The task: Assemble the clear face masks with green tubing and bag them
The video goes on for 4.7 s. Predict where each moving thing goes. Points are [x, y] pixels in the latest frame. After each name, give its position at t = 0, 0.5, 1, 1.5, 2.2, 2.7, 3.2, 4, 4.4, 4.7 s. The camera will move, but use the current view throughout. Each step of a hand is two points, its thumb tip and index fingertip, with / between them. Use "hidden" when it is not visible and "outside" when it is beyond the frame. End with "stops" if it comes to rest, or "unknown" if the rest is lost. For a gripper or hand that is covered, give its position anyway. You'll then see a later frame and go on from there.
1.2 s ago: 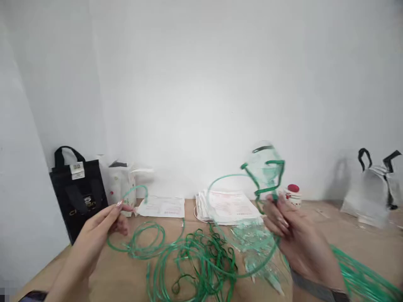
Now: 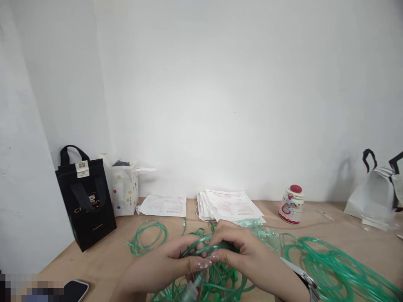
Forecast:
clear face mask with green tubing: [198, 268] [192, 256] [188, 255] [182, 246] [200, 255] [200, 248] [183, 248] [188, 258] [192, 249] [191, 257]
left hand: [209, 261]/[213, 263] [186, 224]/[189, 234] [182, 218]/[178, 243] [149, 202]/[147, 219] [179, 216]/[189, 249] [185, 213]/[190, 232] [178, 206]/[182, 220] [196, 223]/[202, 243] [186, 216]/[192, 231] [191, 225]/[199, 243]
right hand: [209, 253]/[206, 253] [223, 226]/[211, 211] [217, 228]/[205, 216] [227, 217]/[222, 224] [264, 202]/[258, 202] [265, 195]/[261, 191] [234, 201]/[226, 195] [222, 214]/[226, 223] [224, 211]/[221, 215] [226, 215]/[225, 224]

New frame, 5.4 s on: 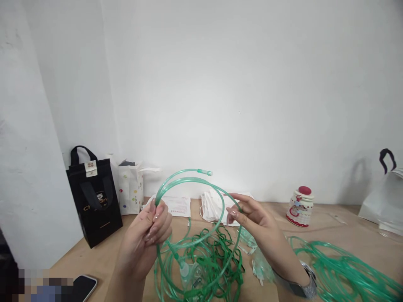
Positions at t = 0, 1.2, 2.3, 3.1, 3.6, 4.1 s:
clear face mask with green tubing: [194, 239] [178, 255] [184, 253] [207, 251] [201, 236] [200, 235]
left hand: [160, 201]/[159, 218] [168, 203]/[173, 199] [174, 220]/[168, 255] [180, 233]/[169, 250] [151, 212]/[155, 226] [150, 204]/[153, 220]
right hand: [233, 207]/[228, 194] [181, 249]/[183, 255] [208, 237]/[211, 233] [253, 205]/[264, 235] [270, 214]/[284, 231] [275, 197]/[282, 225]

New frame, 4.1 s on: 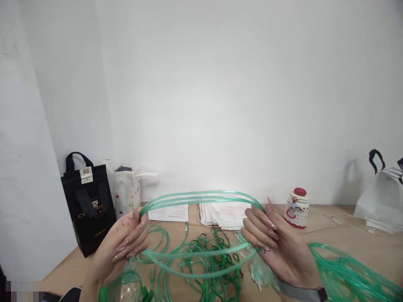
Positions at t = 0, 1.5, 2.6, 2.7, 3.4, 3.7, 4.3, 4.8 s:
clear face mask with green tubing: [192, 239] [196, 247] [186, 255] [187, 255] [177, 253] [176, 254] [173, 240] [169, 234]
left hand: [144, 210]/[146, 226] [166, 221]/[189, 229] [151, 209]/[142, 241] [147, 209]/[139, 240] [136, 212]/[131, 241] [146, 216]/[140, 244] [131, 207]/[121, 225] [135, 203]/[130, 219]
right hand: [264, 200]/[270, 227] [242, 203]/[236, 212] [221, 231]/[209, 212] [222, 231]/[210, 219] [264, 206]/[255, 210] [243, 214]/[232, 200] [203, 223]/[213, 243] [193, 222]/[193, 230]

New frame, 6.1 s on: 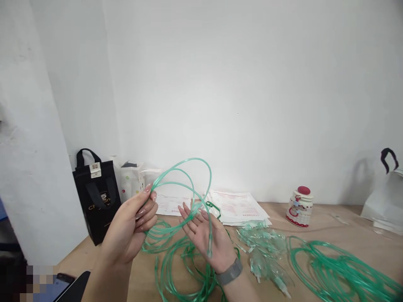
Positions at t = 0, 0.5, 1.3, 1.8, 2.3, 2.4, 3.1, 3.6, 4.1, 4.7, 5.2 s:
clear face mask with green tubing: [184, 206] [195, 208] [189, 208] [238, 215] [286, 222] [286, 222] [278, 223] [272, 224] [273, 220] [227, 221] [247, 206]
printed plastic packaging bag: [238, 206] [238, 206] [238, 206] [238, 206] [238, 206] [244, 204] [183, 262] [211, 282] [203, 254] [188, 202] [175, 216]
left hand: [151, 189]/[151, 202] [156, 197]/[158, 206] [152, 201]/[147, 210] [195, 204]/[199, 204] [229, 214]/[228, 208] [226, 211]/[226, 206] [163, 216]/[163, 214] [185, 250]/[178, 247] unknown
right hand: [203, 209]/[197, 207] [205, 202]/[198, 208] [210, 200]/[191, 205] [248, 194]/[244, 199] [299, 200]/[320, 229] [298, 199]/[315, 226] unknown

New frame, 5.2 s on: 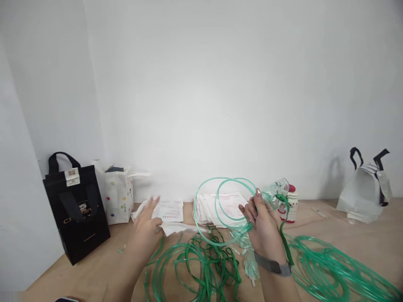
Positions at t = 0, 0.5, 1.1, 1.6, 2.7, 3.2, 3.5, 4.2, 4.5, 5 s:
clear face mask with green tubing: [242, 208] [260, 202] [272, 212] [246, 214] [263, 222] [226, 214] [218, 220] [220, 223] [219, 226] [218, 242]
printed plastic packaging bag: [167, 226] [177, 240] hidden hidden hidden hidden hidden hidden hidden hidden
left hand: [160, 225]/[168, 227] [165, 208]/[166, 212] [188, 229]/[180, 234] [177, 227]/[172, 229] [181, 227]/[171, 229] [173, 231]/[171, 228] [170, 231]/[171, 228] [174, 225]/[174, 230] [172, 222]/[173, 227] [183, 230]/[189, 239]
right hand: [255, 190]/[253, 203] [263, 191]/[263, 220] [310, 219]/[281, 243] [262, 211]/[260, 242] [287, 227]/[272, 254] [236, 208]/[247, 231] [231, 219]/[238, 229] [229, 215]/[226, 216] [234, 226]/[233, 227] [231, 241]/[232, 247]

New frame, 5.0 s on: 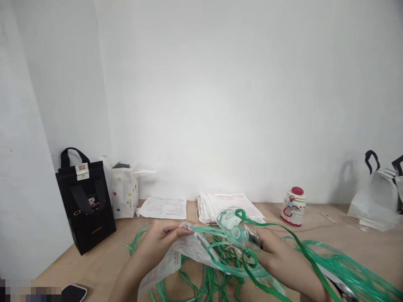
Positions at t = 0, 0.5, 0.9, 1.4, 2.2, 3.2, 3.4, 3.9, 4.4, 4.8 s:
clear face mask with green tubing: [224, 242] [222, 229] [217, 232] [231, 230] [233, 223] [233, 221] [233, 223] [223, 238] [219, 244] [217, 245]
printed plastic packaging bag: [173, 256] [193, 242] [185, 242] [195, 246] [194, 248] [181, 247] [181, 246] [169, 250] [177, 250] [184, 251]
left hand: [189, 228]/[194, 237] [191, 227]/[198, 238] [183, 223]/[191, 223] [193, 228]/[199, 234] [202, 238]/[205, 233] [180, 216]/[184, 222] [181, 216]/[186, 221] [169, 219]/[174, 216] [172, 222]/[180, 223] [184, 223]/[189, 235]
right hand: [237, 241]/[238, 248] [220, 220]/[217, 218] [223, 219]/[226, 230] [226, 211]/[228, 217] [233, 205]/[233, 213] [242, 202]/[241, 218] [239, 210]/[233, 217] [231, 230]/[226, 235] [231, 240]/[231, 256] [225, 236]/[226, 250]

